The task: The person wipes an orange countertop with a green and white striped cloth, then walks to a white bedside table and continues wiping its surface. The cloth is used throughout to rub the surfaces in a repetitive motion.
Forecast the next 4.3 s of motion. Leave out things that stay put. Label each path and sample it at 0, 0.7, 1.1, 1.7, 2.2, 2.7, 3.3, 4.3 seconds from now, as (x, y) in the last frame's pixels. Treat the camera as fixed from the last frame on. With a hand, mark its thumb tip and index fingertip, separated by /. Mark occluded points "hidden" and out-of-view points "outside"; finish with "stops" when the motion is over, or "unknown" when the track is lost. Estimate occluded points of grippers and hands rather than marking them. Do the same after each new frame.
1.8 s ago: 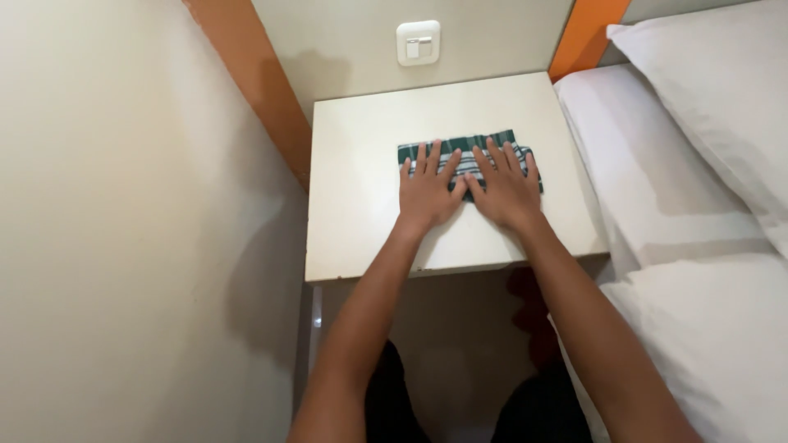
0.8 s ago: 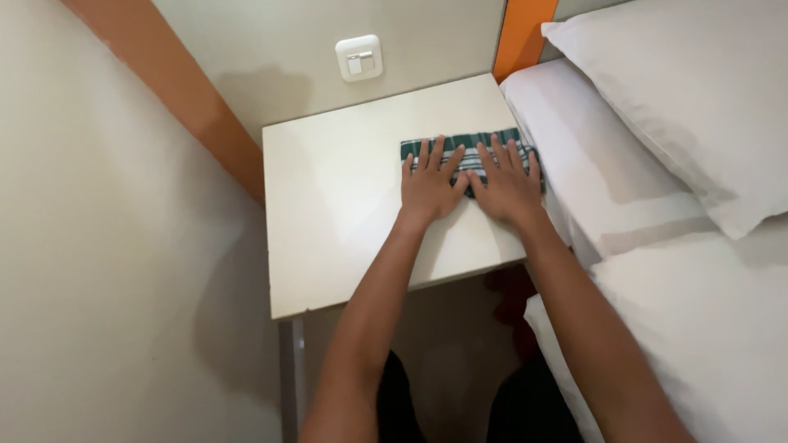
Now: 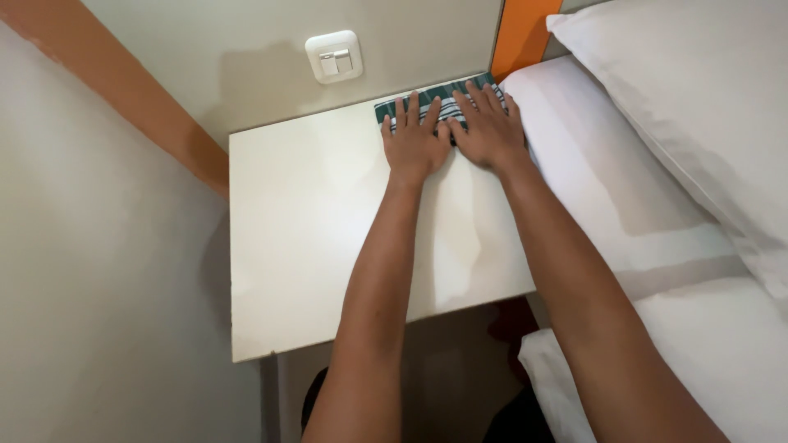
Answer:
green and white striped cloth: (445, 111) (446, 107) (471, 149) (469, 248) (370, 284) (324, 252) (336, 299) (353, 243)
left hand: (445, 124)/(436, 98) (447, 116)/(435, 91) (468, 162)/(459, 133) (462, 263)/(456, 231) (365, 305)/(354, 273) (318, 272)/(308, 241) (335, 321)/(319, 286) (350, 261)/(339, 226)
right hand: (451, 121)/(459, 91) (453, 115)/(458, 87) (476, 161)/(482, 130) (469, 261)/(478, 224) (371, 301)/(374, 257) (324, 267)/(326, 231) (341, 317)/(337, 276) (354, 257)/(360, 218)

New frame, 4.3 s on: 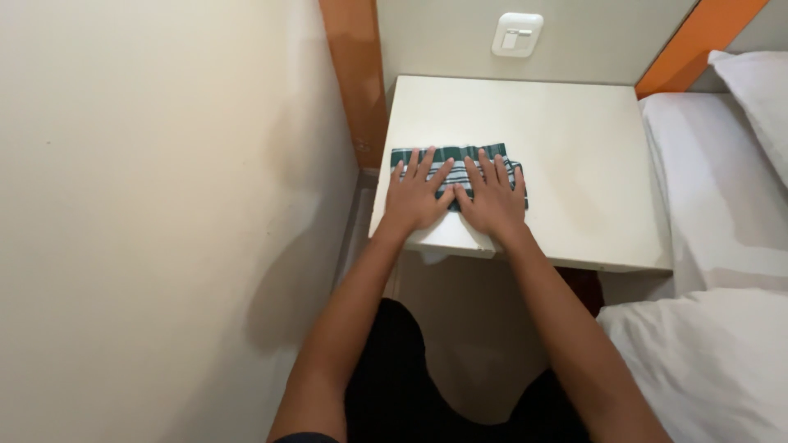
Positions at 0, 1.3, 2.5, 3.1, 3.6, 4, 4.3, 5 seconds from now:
green and white striped cloth: (458, 176) (558, 277) (503, 235) (443, 238) (485, 214) (509, 177) (514, 158) (520, 125)
left hand: (453, 189)/(450, 159) (549, 292)/(555, 256) (501, 248)/(498, 214) (442, 252)/(437, 219) (484, 228)/(480, 196) (509, 190)/(505, 162) (512, 169)/(509, 144) (516, 134)/(515, 111)
right hand: (457, 187)/(469, 158) (563, 291)/(578, 260) (505, 248)/(519, 217) (452, 254)/(458, 220) (491, 229)/(501, 198) (514, 190)/(525, 162) (518, 169)/(529, 144) (524, 133)/(533, 112)

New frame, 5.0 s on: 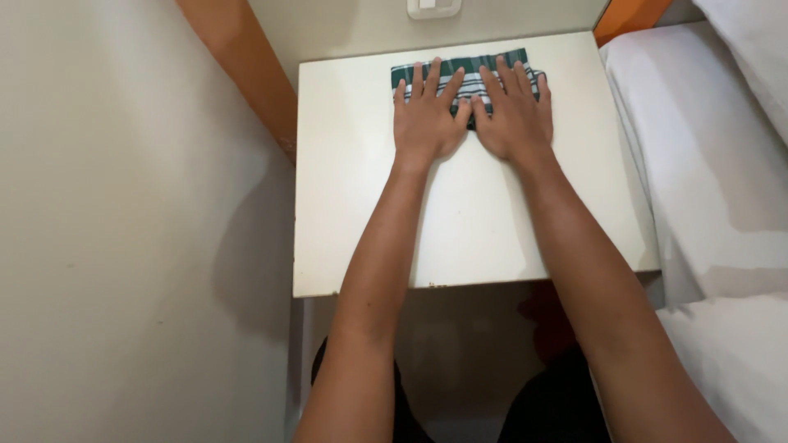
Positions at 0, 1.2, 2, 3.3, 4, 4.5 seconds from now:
green and white striped cloth: (469, 87) (468, 51) (477, 50) (492, 131) (553, 132) (511, 165)
left hand: (466, 101)/(460, 70) (464, 63)/(456, 36) (473, 64)/(465, 36) (491, 147)/(482, 113) (552, 143)/(550, 113) (510, 181)/(505, 151)
right hand: (475, 98)/(484, 66) (474, 61)/(484, 31) (482, 61)/(493, 30) (500, 146)/(509, 112) (562, 140)/(572, 109) (518, 177)/(524, 146)

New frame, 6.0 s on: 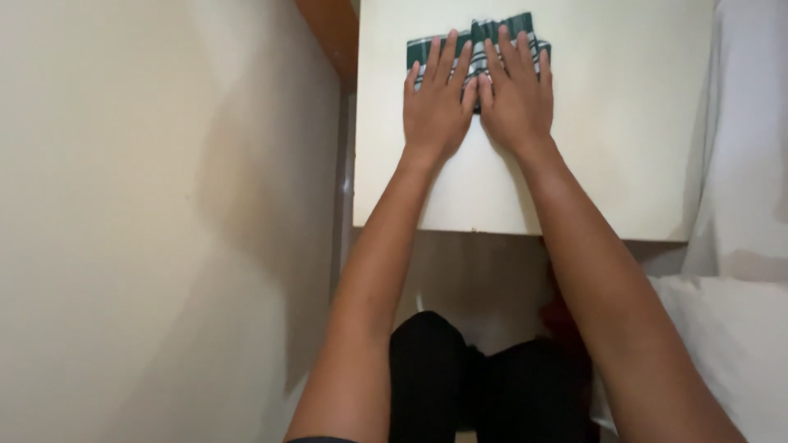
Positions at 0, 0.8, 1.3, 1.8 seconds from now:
green and white striped cloth: (478, 62) (479, 175) (524, 177) (529, 177)
left hand: (473, 80)/(467, 43) (472, 204)/(455, 163) (473, 195)/(488, 162) (476, 197)/(484, 192)
right hand: (482, 77)/(489, 41) (485, 191)/(493, 149) (495, 209)/(517, 170) (507, 218)/(508, 201)

